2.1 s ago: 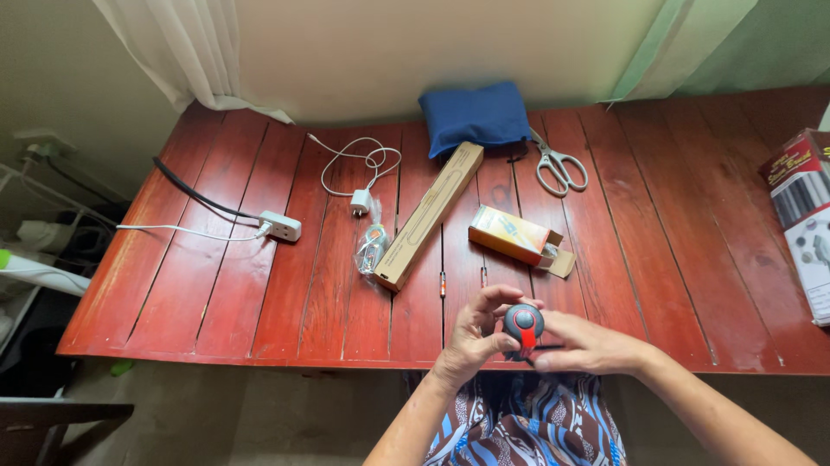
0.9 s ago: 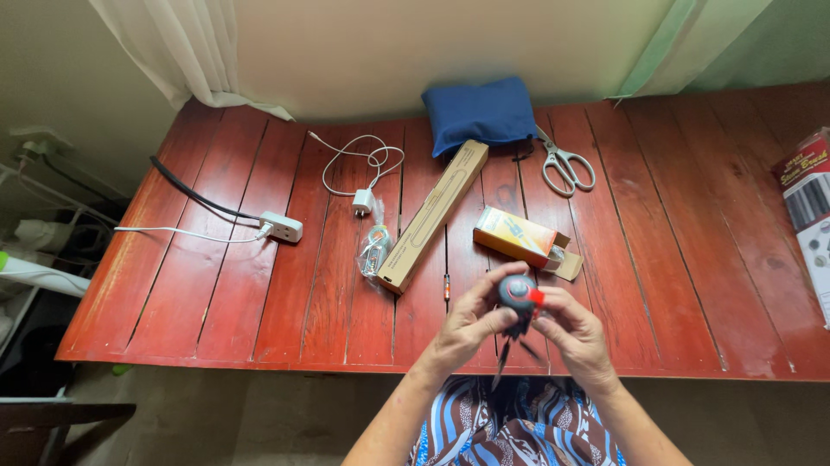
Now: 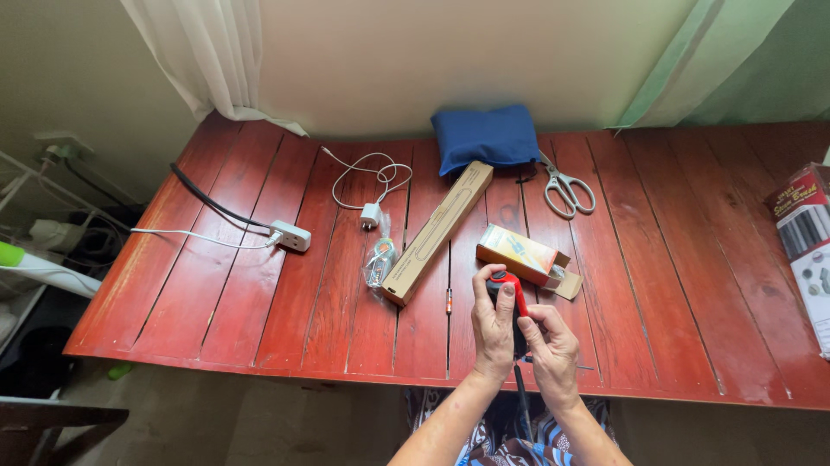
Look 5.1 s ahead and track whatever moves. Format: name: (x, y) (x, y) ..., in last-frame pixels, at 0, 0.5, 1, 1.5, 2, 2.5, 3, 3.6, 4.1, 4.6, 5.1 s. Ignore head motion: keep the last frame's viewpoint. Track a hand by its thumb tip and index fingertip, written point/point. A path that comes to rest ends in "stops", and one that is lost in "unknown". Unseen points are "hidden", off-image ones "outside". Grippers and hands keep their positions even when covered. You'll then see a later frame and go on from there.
black multi-screwdriver torch: (503, 306) (509, 319) (512, 331) (521, 333) (526, 337) (510, 330) (488, 322) (450, 236) (449, 225) (461, 230) (438, 218)
red torch cap with clip: (511, 285) (519, 314) (523, 327) (533, 326) (540, 332) (525, 325) (542, 307) (544, 292) (541, 305) stops
orange and black battery: hidden hidden hidden hidden hidden hidden hidden (459, 239) (457, 227) (469, 233) (438, 222)
left hand: (508, 286)/(503, 271) (524, 326)/(506, 289) (526, 333)/(510, 306) (536, 329)/(526, 305) (538, 336)/(530, 310) (527, 327)/(515, 306) (517, 316)/(496, 297) (476, 237)/(459, 219) (475, 228)/(459, 210) (487, 233)/(471, 216) (436, 225)/(435, 216)
right hand: (521, 319)/(520, 313) (525, 334)/(527, 316) (527, 341)/(528, 328) (528, 341)/(542, 324) (543, 347)/(546, 328) (534, 337)/(535, 322) (545, 312)/(552, 305) (543, 289)/(555, 282) (541, 270)/(557, 232) (537, 275)/(556, 237) (540, 273)/(560, 240)

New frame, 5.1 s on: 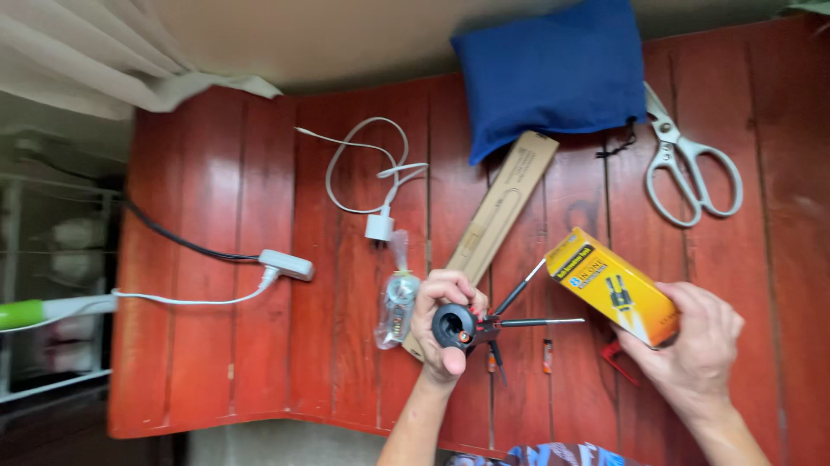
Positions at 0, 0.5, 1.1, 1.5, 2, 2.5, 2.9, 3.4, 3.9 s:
black multi-screwdriver torch: (463, 326) (455, 311) (460, 310) (471, 312) (472, 309) (508, 323) (522, 326) (522, 330) (519, 333)
yellow product box: (613, 289) (614, 297) (609, 303) (609, 304) (618, 300) (615, 302) (607, 305) stops
orange and black battery: (463, 337) (441, 308) (437, 298) (450, 303) (460, 303) (505, 321) (522, 327) (521, 331) (518, 334)
left hand: (458, 374)/(460, 297) (412, 324)/(445, 284) (401, 297)/(439, 280) (415, 302)/(449, 283) (437, 305)/(462, 284) (482, 313)/(516, 307) (503, 319)/(533, 313) (503, 322)/(533, 317) (499, 325)/(532, 319)
right hand: (622, 326)/(662, 289) (624, 332)/(664, 297) (620, 341)/(657, 294) (621, 340)/(657, 291) (630, 336)/(666, 288) (632, 336)/(658, 287) (627, 339)/(650, 291) (626, 340)/(647, 291) (623, 334)/(638, 283)

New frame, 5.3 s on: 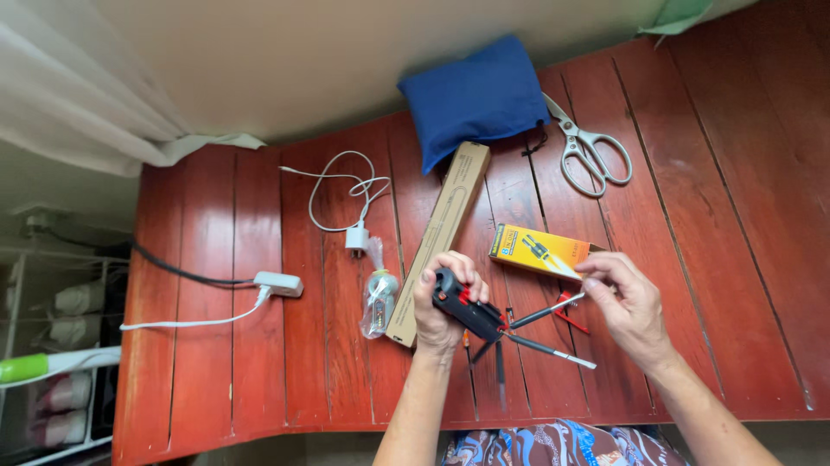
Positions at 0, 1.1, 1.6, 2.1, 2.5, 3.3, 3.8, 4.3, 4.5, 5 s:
black multi-screwdriver torch: (467, 307) (544, 309) (595, 326) (554, 313) (402, 391) (465, 390) (494, 405) (505, 386) (508, 378) (499, 351)
orange and black battery: (462, 337) (462, 337) (462, 337) (462, 337) (462, 337) (523, 324) (551, 329) (549, 334) (566, 350) (548, 330)
orange and black battery: (511, 318) (511, 318) (511, 318) (511, 318) (511, 318) (530, 319) (542, 320) (539, 326) (552, 319) (552, 319)
orange and black battery: hidden (488, 319) (517, 308) (548, 297) stops
orange and black battery: hidden (501, 318) (530, 310) (561, 301) stops
left hand: (421, 274)/(456, 279) (486, 305)/(499, 305) (548, 313)/(552, 304) (549, 364)/(521, 322) (435, 379)/(414, 371) (508, 393)/(476, 371) (531, 414)/(501, 388) (538, 400)/(513, 375) (539, 393)/(516, 368) (530, 364)/(508, 338)
right hand: (587, 292)/(588, 271) (580, 299)/(570, 277) (629, 304)/(595, 297) (578, 301)/(550, 314) (469, 386)/(463, 376) (540, 343)/(530, 330) (557, 336)/(553, 323) (565, 344)/(551, 327) (579, 349)/(568, 337) (565, 333)/(554, 320)

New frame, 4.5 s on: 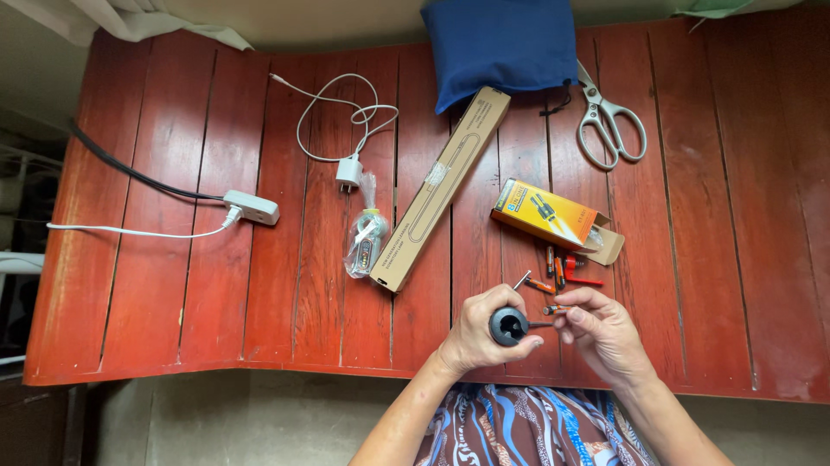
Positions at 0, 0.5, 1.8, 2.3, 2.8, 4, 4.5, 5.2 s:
black multi-screwdriver torch: (508, 325) (503, 298) (497, 253) (492, 261) (487, 265) (488, 276) (482, 289) (497, 288)
orange and black battery: (559, 309) (545, 284) (565, 272) (550, 316) (550, 309) (517, 291) (528, 291) (537, 274)
left hand: (537, 341)/(518, 316) (532, 314)/(514, 287) (515, 278)/(511, 238) (511, 288)/(509, 247) (506, 292)/(504, 250) (504, 303)/(510, 259) (495, 319)/(499, 263) (511, 317)/(512, 263)
right hand: (573, 310)/(562, 298) (563, 293)/(552, 279) (577, 295)/(575, 287) (552, 325)/(556, 331) (550, 318)/(554, 326) (516, 325)/(513, 320) (534, 314)/(527, 304) (551, 280)/(544, 278)

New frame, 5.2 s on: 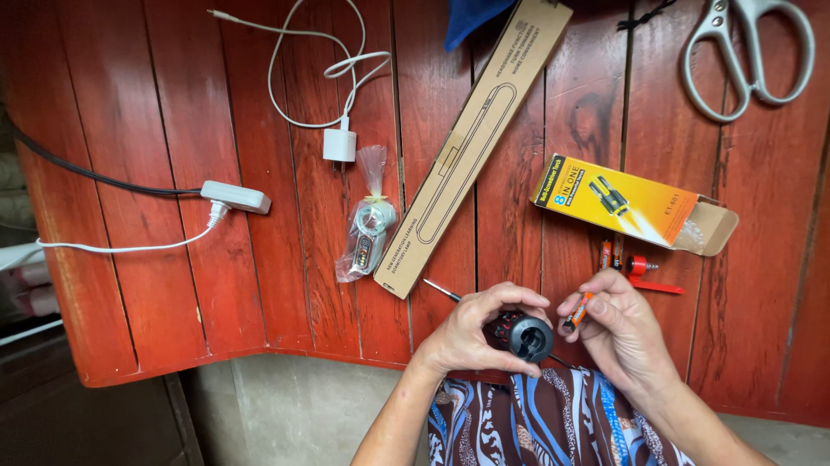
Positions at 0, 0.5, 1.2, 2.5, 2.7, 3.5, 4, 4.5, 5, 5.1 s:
black multi-screwdriver torch: (521, 335) (524, 329) (525, 326) (524, 324) (523, 324) (506, 324) (516, 320) (511, 325) (509, 318) (510, 317)
orange and black battery: (577, 313) (584, 314) (583, 316) (578, 327) (555, 331) (528, 333) (679, 287) (606, 310) (518, 337) (515, 337)
left hand: (536, 376)/(543, 300) (535, 368)/(543, 295) (536, 366)/(542, 292) (537, 366)/(543, 290) (537, 367)/(543, 291) (524, 367)/(523, 294) (531, 353)/(517, 318) (532, 353)/(508, 300) (538, 348)/(511, 282) (538, 348)/(512, 282)
right hand: (597, 299)/(590, 289) (605, 310)/(606, 293) (603, 315)/(605, 297) (594, 337)/(601, 314) (565, 349)/(574, 325) (535, 347)/(564, 317) (680, 291)/(693, 272) (614, 337)/(611, 321) (526, 349)/(525, 335) (520, 350)/(518, 334)

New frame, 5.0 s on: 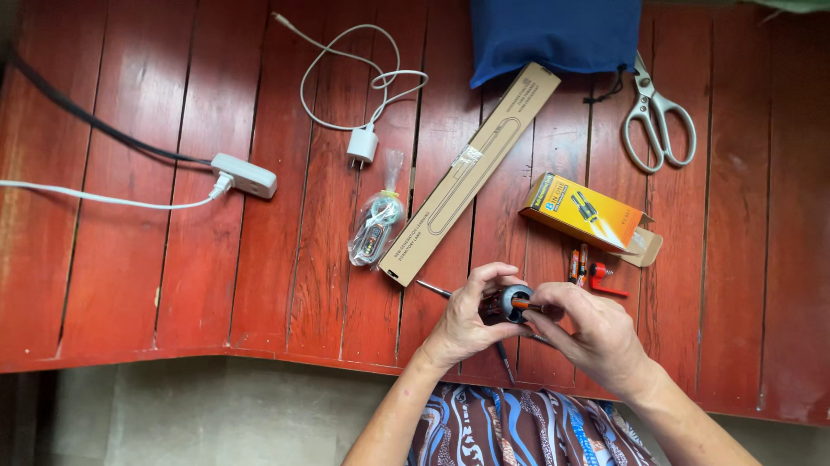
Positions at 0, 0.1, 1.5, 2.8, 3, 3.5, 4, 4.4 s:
black multi-screwdriver torch: (506, 304) (506, 304) (511, 310) (536, 339) (542, 335) (571, 333) (604, 332) (593, 333)
orange and black battery: (524, 304) (522, 304) (512, 306) (547, 335) (552, 332) hidden hidden hidden
left hand: (528, 333)/(511, 269) (528, 334)/(511, 270) (536, 327)/(521, 292) (538, 355)/(533, 310) (512, 329)/(518, 310) (542, 334)/(550, 314) (565, 347)/(561, 331) (564, 346)/(564, 338)
right hand: (528, 319)/(533, 298) (523, 320)/(528, 297) (631, 305)/(638, 290) (538, 364)/(555, 322) (540, 362)/(555, 322) (584, 349)/(604, 303) (618, 347)/(647, 299) (598, 343)/(625, 299)

